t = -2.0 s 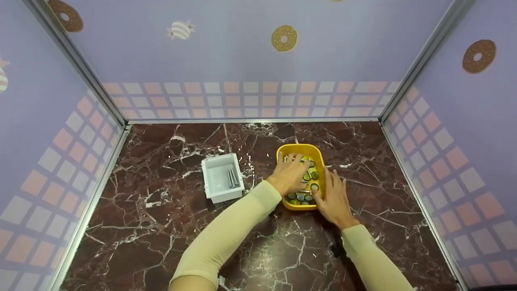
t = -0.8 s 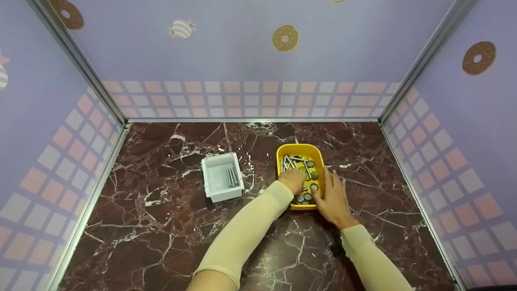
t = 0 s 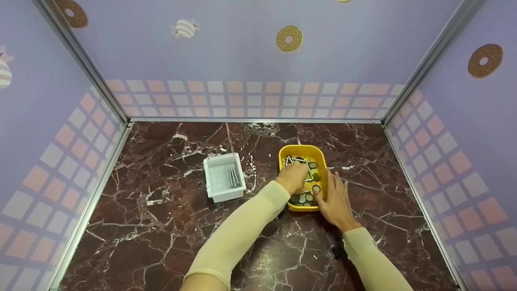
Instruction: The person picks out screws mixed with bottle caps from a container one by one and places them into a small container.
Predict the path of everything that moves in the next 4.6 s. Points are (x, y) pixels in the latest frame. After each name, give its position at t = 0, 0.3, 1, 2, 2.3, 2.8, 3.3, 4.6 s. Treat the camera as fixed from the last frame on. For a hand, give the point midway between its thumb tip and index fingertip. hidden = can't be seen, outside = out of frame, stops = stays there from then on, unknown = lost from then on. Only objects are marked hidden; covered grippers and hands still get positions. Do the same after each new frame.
silver metal screw: hidden (304, 173) (303, 172) (271, 165) (262, 163) (245, 161) (232, 159) (231, 177)
left hand: (299, 175) (297, 174) (299, 169) (270, 163) (260, 161) (244, 159) (230, 158) (220, 168)

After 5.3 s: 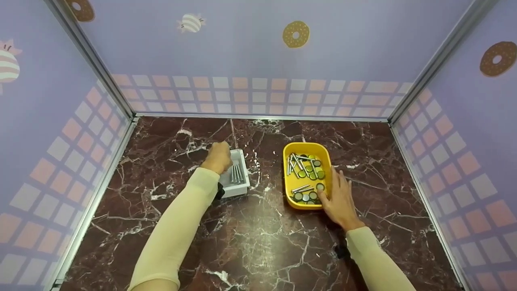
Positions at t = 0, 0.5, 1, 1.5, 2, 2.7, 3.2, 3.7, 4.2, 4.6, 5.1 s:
silver metal screw: (301, 188) (301, 188) (301, 188) (301, 188) (301, 188) hidden hidden hidden hidden hidden (304, 170)
left hand: (225, 158) (243, 150) (274, 152) (298, 162) (312, 171) (306, 177) (304, 179) (303, 178) (302, 180) (301, 178) (297, 172)

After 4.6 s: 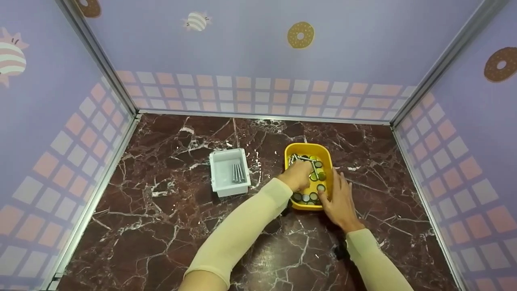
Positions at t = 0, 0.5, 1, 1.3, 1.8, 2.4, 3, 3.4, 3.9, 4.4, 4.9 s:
silver metal screw: hidden (305, 171) (299, 167) (293, 164) (278, 160) (259, 155) (236, 153) (226, 156) (228, 160) (232, 171) hidden
left hand: (302, 178) (299, 172) (296, 164) (290, 162) (277, 157) (260, 152) (242, 153) (230, 155) stops

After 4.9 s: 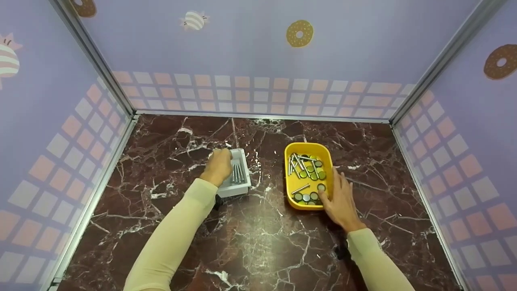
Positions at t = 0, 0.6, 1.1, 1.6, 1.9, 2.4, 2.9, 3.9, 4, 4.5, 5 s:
left hand: (227, 160) (236, 155) (248, 153) (263, 156) (273, 158) (286, 166) (296, 169) (309, 175) (310, 176) (308, 178) (306, 180)

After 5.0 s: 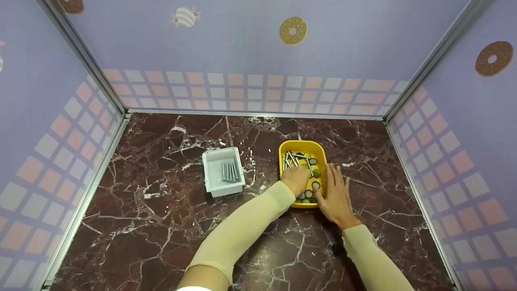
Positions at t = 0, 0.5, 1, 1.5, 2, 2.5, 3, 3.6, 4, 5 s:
silver metal screw: hidden hidden hidden hidden hidden (305, 177) (304, 177) (301, 177) (295, 173) (274, 162)
left hand: (301, 178) (300, 178) (300, 179) (301, 179) (299, 179) (299, 181) (299, 179) (296, 177) (292, 172) (271, 161)

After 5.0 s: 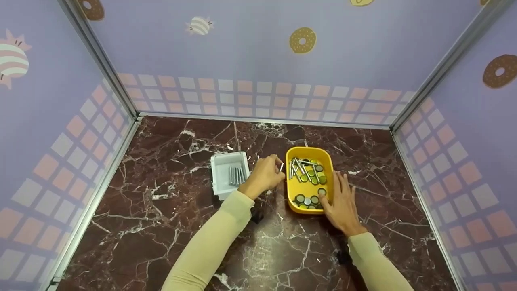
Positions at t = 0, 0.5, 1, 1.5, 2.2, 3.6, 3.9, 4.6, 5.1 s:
silver metal screw: (281, 167) (270, 164) (257, 161) (245, 163) (237, 164) (232, 177) (232, 177) hidden hidden
left hand: (278, 166) (267, 162) (254, 160) (244, 160) (234, 161) (225, 161) (225, 158) (234, 157) (262, 152)

